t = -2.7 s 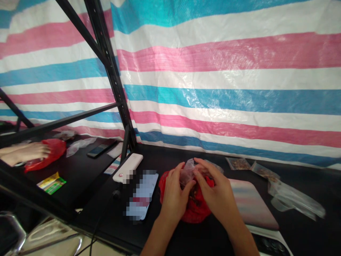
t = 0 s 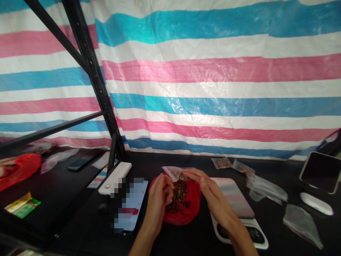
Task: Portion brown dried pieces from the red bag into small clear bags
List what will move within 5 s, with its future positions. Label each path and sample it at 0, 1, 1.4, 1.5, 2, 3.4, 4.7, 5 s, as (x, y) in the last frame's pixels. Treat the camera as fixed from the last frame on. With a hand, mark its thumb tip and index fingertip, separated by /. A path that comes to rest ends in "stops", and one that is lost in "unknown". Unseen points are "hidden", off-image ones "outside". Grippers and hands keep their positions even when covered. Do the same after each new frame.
small clear zip bag: (175, 174) (185, 183) (187, 184) (188, 183) (182, 174) (177, 177) (186, 178) (187, 177)
left hand: (165, 173)/(172, 180) (187, 185)/(187, 194) (188, 186)/(186, 196) (187, 187)/(184, 196) (171, 180)/(174, 180) (178, 187)/(173, 169) (159, 193)/(158, 176) (162, 191)/(167, 184)
right hand: (199, 177)/(184, 173) (194, 182)/(193, 187) (193, 185)/(191, 189) (195, 182)/(194, 186) (192, 171)/(191, 168) (186, 175)/(182, 164) (196, 174)/(195, 169) (197, 173)/(194, 168)

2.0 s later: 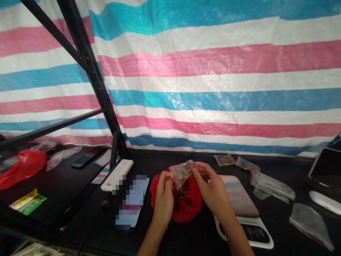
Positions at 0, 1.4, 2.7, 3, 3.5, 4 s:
red plastic bag of dried pieces: (178, 198) (178, 198) (176, 195) (176, 195) (177, 192) (178, 190)
small clear zip bag: (182, 172) (178, 174) (187, 176) (188, 174) (263, 163) (281, 188)
left hand: (172, 177)/(175, 178) (179, 184)/(174, 166) (159, 190)/(159, 174) (162, 188)/(168, 182) (171, 193)/(181, 191) (182, 195)/(191, 194)
right hand: (193, 168)/(192, 165) (186, 173)/(183, 162) (198, 172)/(196, 166) (198, 171)/(196, 165) (280, 172)/(287, 167) (307, 199)/(311, 190)

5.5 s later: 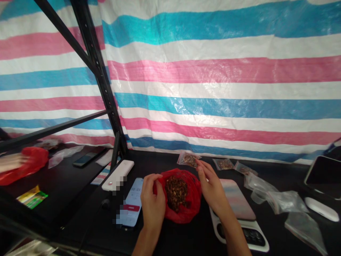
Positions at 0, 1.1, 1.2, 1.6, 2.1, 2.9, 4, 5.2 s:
small clear zip bag: (189, 159) (176, 179) (176, 179) (175, 179) (177, 181) (179, 180) (180, 174) (182, 179)
left hand: (157, 179)/(162, 177) (180, 182)/(182, 185) (180, 182)/(182, 185) (180, 181)/(181, 184) (182, 183)/(183, 185) (182, 186)/(184, 194) (179, 186)/(175, 173) (182, 191)/(176, 173)
right hand: (199, 166)/(193, 160) (181, 183)/(177, 184) (181, 184)/(177, 184) (182, 184)/(175, 179) (183, 186)/(175, 178) (186, 184)/(180, 176) (188, 172)/(184, 168) (191, 175)/(184, 174)

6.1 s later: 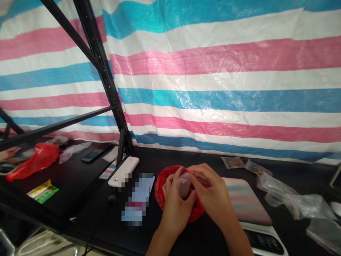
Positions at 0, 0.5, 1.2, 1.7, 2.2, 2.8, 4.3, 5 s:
small clear zip bag: (184, 184) (185, 180) (320, 183) (308, 191) stops
small clear zip bag: (233, 162) (233, 162) (233, 162) (233, 162) (219, 158) (202, 152) (192, 180) (194, 177)
left hand: (190, 189)/(180, 168) (183, 187)/(176, 168) (180, 184)/(178, 171) (179, 186)/(179, 174) (199, 207)/(196, 195) (196, 192)/(199, 193) (190, 183)/(189, 194) (195, 189)/(186, 169)
right hand: (190, 175)/(186, 173) (198, 171)/(193, 167) (335, 203)/outside (259, 172)/(249, 166) unknown

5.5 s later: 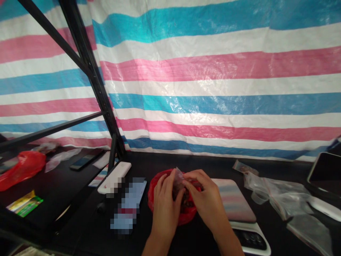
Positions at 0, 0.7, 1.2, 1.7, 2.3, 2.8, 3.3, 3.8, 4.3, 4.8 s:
small clear zip bag: (180, 179) (180, 180) (175, 175) (197, 172) (220, 169) stops
small clear zip bag: (245, 169) (245, 169) (245, 169) (245, 169) (247, 164) (203, 179) (182, 183) (183, 183) (190, 180) (179, 175)
right hand: (184, 179)/(182, 179) (190, 180)/(184, 181) (220, 174)/(214, 170) (308, 190)/(294, 182) (316, 191)/(302, 184) (211, 177)/(206, 173) (188, 180)/(184, 173) (187, 182)/(184, 173) (197, 175)/(199, 167) (188, 171)/(189, 168)

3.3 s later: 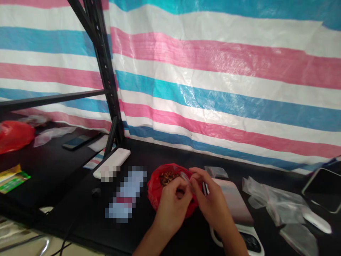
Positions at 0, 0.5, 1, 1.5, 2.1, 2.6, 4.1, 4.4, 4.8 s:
red plastic bag of dried pieces: (171, 188) (171, 188) (171, 188) (171, 188) (171, 188) (171, 188) (174, 188) (178, 190) (179, 186)
small clear zip bag: (187, 180) (189, 181) (196, 179) (185, 172) (183, 171) (184, 171) (213, 175) (223, 174) (223, 174)
left hand: (194, 186)/(192, 194) (191, 181)/(189, 191) (193, 185)/(192, 191) (182, 177)/(184, 182) (180, 183)/(175, 164) (180, 177)/(177, 163) (151, 178)/(155, 168) (166, 194)/(175, 190) (183, 209)/(191, 215)
right hand: (194, 179)/(190, 170) (193, 180)/(190, 170) (205, 174)/(207, 167) (196, 169)/(195, 165) (187, 171)/(191, 166) (193, 174)/(192, 167) (205, 173)/(200, 167) (250, 187)/(245, 179) (284, 201)/(290, 199)

